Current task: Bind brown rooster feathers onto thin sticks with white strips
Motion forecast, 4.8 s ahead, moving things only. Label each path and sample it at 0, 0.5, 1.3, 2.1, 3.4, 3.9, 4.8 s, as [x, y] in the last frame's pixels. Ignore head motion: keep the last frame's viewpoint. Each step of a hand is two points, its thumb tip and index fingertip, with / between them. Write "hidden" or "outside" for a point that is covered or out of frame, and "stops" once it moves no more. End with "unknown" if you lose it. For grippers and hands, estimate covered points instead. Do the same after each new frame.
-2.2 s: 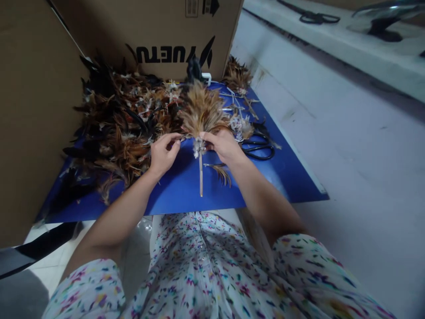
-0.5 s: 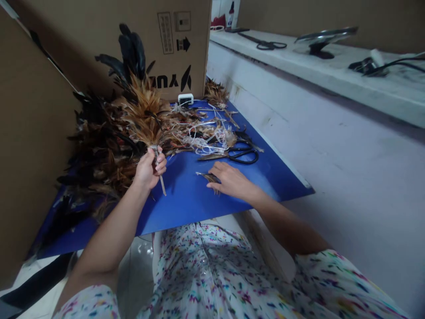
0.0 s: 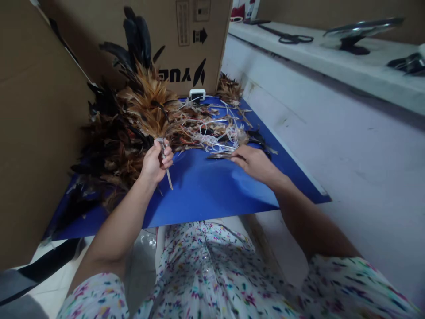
brown and black feather bundle on a stick: [150, 103] [135, 95] [126, 94] [136, 100] [158, 108] [164, 109] [172, 110]
small brown feather tuft: [231, 156] [213, 158] hidden hidden hidden hidden hidden
feather tuft with white base: hidden hidden hidden hidden [185, 163] [190, 151] [183, 150]
brown feather tuft with pink base: hidden hidden hidden [193, 160] hidden [195, 177] [195, 177]
left hand: [158, 136]/[166, 143] [144, 130]/[155, 137] [133, 128]/[147, 133] [145, 130]/[155, 138] [162, 138]/[171, 145] [168, 140]/[174, 146] [180, 151]/[177, 159]
right hand: [231, 158]/[229, 159] [207, 149]/[205, 151] unknown

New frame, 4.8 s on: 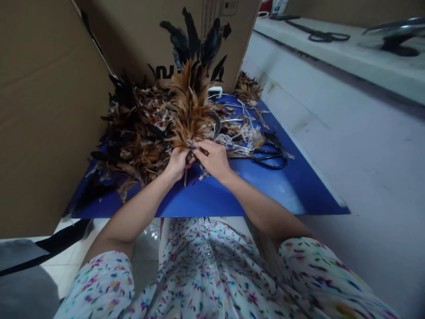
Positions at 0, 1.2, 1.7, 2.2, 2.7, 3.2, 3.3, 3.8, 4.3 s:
brown and black feather bundle on a stick: [191, 105] [200, 99] [203, 101] [203, 104] [191, 108] [193, 108] [194, 108] [207, 107] [210, 104]
brown feather tuft with pink base: [204, 175] [204, 175] [204, 175] [204, 175] [212, 169] [214, 159] [213, 155] [206, 148] [202, 145]
right hand: [195, 149]/[190, 148] [194, 144]/[202, 151] [197, 144]/[198, 151] [195, 144]/[197, 150] [211, 171]/[204, 170] [212, 163]/[209, 163] [213, 159]/[209, 158] [203, 144]/[199, 150] [202, 142]/[197, 142]

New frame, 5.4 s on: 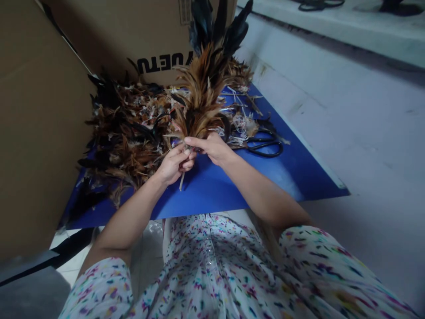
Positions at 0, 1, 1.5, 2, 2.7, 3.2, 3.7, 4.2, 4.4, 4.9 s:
brown and black feather bundle on a stick: [201, 97] [202, 101] [202, 101] [183, 99] [154, 94] [163, 94] [190, 102] [203, 106] [203, 106] [186, 102]
small brown feather tuft: hidden hidden hidden hidden [190, 150] [198, 140] [199, 140] [201, 142] [199, 142] hidden
left hand: [194, 150]/[191, 151] [195, 148]/[193, 153] [198, 150]/[190, 156] [188, 139]/[179, 148] [168, 127]/[164, 137] [173, 131]/[171, 139] [187, 143]/[186, 150] [196, 149]/[195, 154] [196, 149]/[196, 159] [188, 143]/[183, 149]
right hand: [184, 140]/[188, 141] [180, 140]/[188, 143] [182, 142]/[186, 140] [187, 137]/[189, 139] [187, 154]/[185, 154] [196, 140]/[196, 141] [199, 145]/[205, 144] [202, 146]/[213, 145] [200, 146]/[210, 145] [207, 123]/[205, 131]

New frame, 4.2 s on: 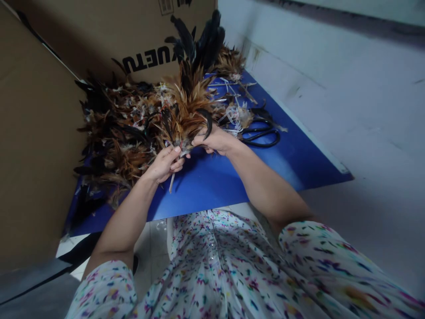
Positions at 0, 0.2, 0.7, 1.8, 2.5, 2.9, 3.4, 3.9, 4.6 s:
brown and black feather bundle on a stick: [188, 103] [189, 103] [171, 101] [197, 97] [192, 100] [189, 103] [187, 103] [187, 106] [133, 98]
left hand: [185, 148]/[187, 153] [186, 149]/[189, 158] [178, 143]/[174, 149] [190, 155]/[186, 162] [187, 148]/[190, 155] [190, 152]/[190, 159] [192, 152]/[186, 160] [192, 153]/[184, 161] [159, 133]/[154, 145]
right hand: [194, 144]/[204, 142] [191, 144]/[202, 143] [197, 120]/[195, 129] [178, 147]/[181, 153] [174, 143]/[177, 152] [174, 143]/[182, 155] [174, 144]/[180, 153] [171, 145]/[178, 155] [188, 144]/[182, 146]

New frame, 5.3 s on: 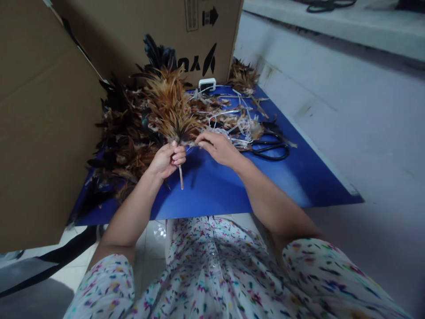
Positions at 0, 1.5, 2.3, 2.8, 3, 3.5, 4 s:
brown and black feather bundle on a stick: [170, 106] [200, 112] [199, 113] [180, 106] [186, 106] [191, 107] [191, 107]
small dark brown feather tuft: [198, 144] [206, 143] hidden hidden hidden hidden hidden
left hand: [181, 142]/[173, 149] [195, 154]/[188, 159] [198, 155]/[188, 162] [188, 146]/[181, 153] [191, 147]/[186, 154] stops
right hand: [199, 144]/[195, 145] [203, 150]/[202, 153] [197, 149]/[203, 139] [202, 141]/[201, 144] [193, 145]/[193, 149] [196, 147]/[199, 148] [196, 148]/[199, 148]

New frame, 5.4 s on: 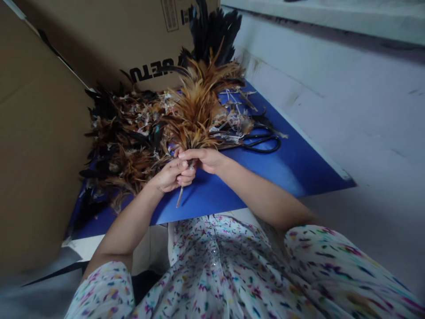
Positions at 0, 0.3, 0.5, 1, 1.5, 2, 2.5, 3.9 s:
brown and black feather bundle on a stick: [198, 106] [197, 109] [197, 109] [197, 113] [194, 113] [167, 109] [167, 111] [192, 120]
small brown feather tuft: hidden hidden hidden hidden hidden [210, 145] [206, 147] [190, 153]
left hand: [189, 164]/[188, 169] [191, 164]/[193, 169] [191, 159]/[195, 164] [196, 159]/[195, 165] [196, 158]/[186, 167] [176, 146]/[178, 152] [173, 145]/[175, 150] [189, 158]/[188, 163]
right hand: [178, 158]/[182, 161] [177, 151]/[186, 158] [180, 148]/[185, 154] [181, 149]/[188, 155] [181, 149]/[183, 152] [201, 139]/[199, 139] [203, 144]/[203, 147] [188, 155]/[188, 157]

